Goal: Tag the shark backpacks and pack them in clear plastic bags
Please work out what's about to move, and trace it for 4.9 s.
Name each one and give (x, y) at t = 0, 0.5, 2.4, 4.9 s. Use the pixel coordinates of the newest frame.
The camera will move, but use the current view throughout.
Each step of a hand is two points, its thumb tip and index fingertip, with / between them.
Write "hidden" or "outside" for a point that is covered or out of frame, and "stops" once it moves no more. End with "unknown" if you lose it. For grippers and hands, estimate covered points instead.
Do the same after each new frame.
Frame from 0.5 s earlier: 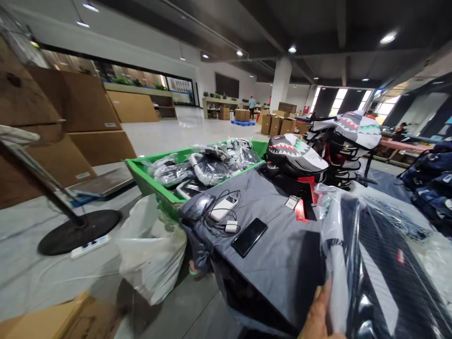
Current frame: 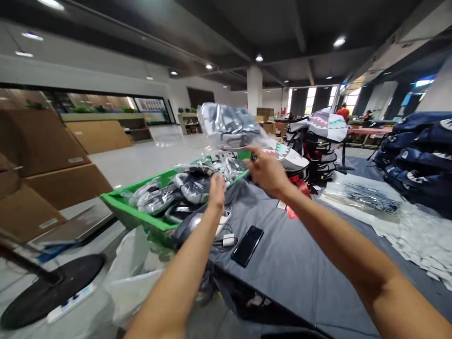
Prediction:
backpack in clear plastic bag: (232, 126) (228, 159) stops
grey and white shark backpack: (284, 158) (284, 158) (343, 228) hidden
right hand: (244, 177)/(244, 166) (310, 230)/(309, 229) (377, 311)/(377, 314) (434, 270)/(437, 269)

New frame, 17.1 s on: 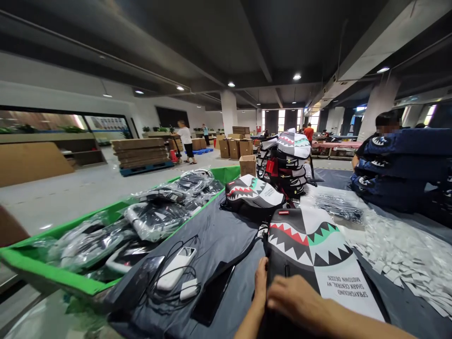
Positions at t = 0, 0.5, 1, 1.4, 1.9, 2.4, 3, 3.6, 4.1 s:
grey and white shark backpack: (316, 264) (314, 274) (327, 269) (330, 272) (327, 274) (313, 264) (326, 262) (336, 269) (341, 274)
right hand: (272, 301)/(268, 298) (265, 255)/(265, 258) outside outside (365, 258)/(364, 263) outside unknown

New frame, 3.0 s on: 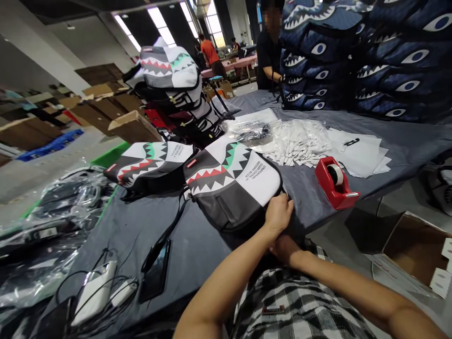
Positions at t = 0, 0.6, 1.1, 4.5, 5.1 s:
grey and white shark backpack: (233, 186) (238, 187) (236, 190) (214, 199) (214, 199)
translucent white paper sheet: hidden hidden hidden (261, 262) (256, 297)
left hand: (289, 202)/(288, 208) (276, 241)/(278, 240) (263, 241)/(259, 249) (250, 286)/(259, 278) (253, 302)/(260, 295)

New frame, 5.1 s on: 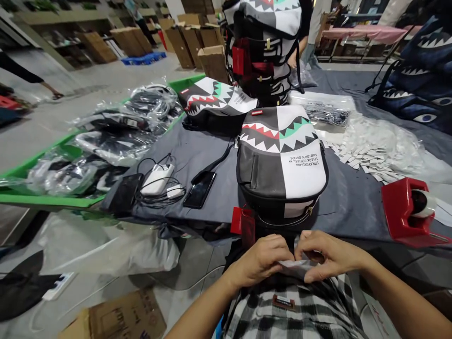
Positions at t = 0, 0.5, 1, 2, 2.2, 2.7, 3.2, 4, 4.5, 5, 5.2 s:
translucent white paper sheet: (295, 266) (281, 249) (282, 255) (278, 224) (280, 228) (283, 240) (289, 245) (296, 247) (299, 228) (299, 225) (297, 223)
left hand: (295, 268)/(296, 266) (283, 255)/(279, 255) (269, 235)/(262, 239) (274, 231)/(277, 228) (275, 223)/(276, 223) (271, 230)/(276, 227) (263, 225)/(270, 223) (270, 230)/(274, 225) (270, 233)/(280, 226) (270, 232)/(275, 230) (269, 232)/(275, 230)
right hand: (303, 284)/(301, 266) (288, 252)/(284, 239) (301, 242)/(301, 246) (289, 232)/(293, 237) (289, 234)/(293, 238) (291, 236)/(294, 239) (299, 235)/(302, 242) (314, 239)/(309, 239) (313, 219)/(312, 219) (312, 210)/(318, 216) (318, 211)/(316, 217)

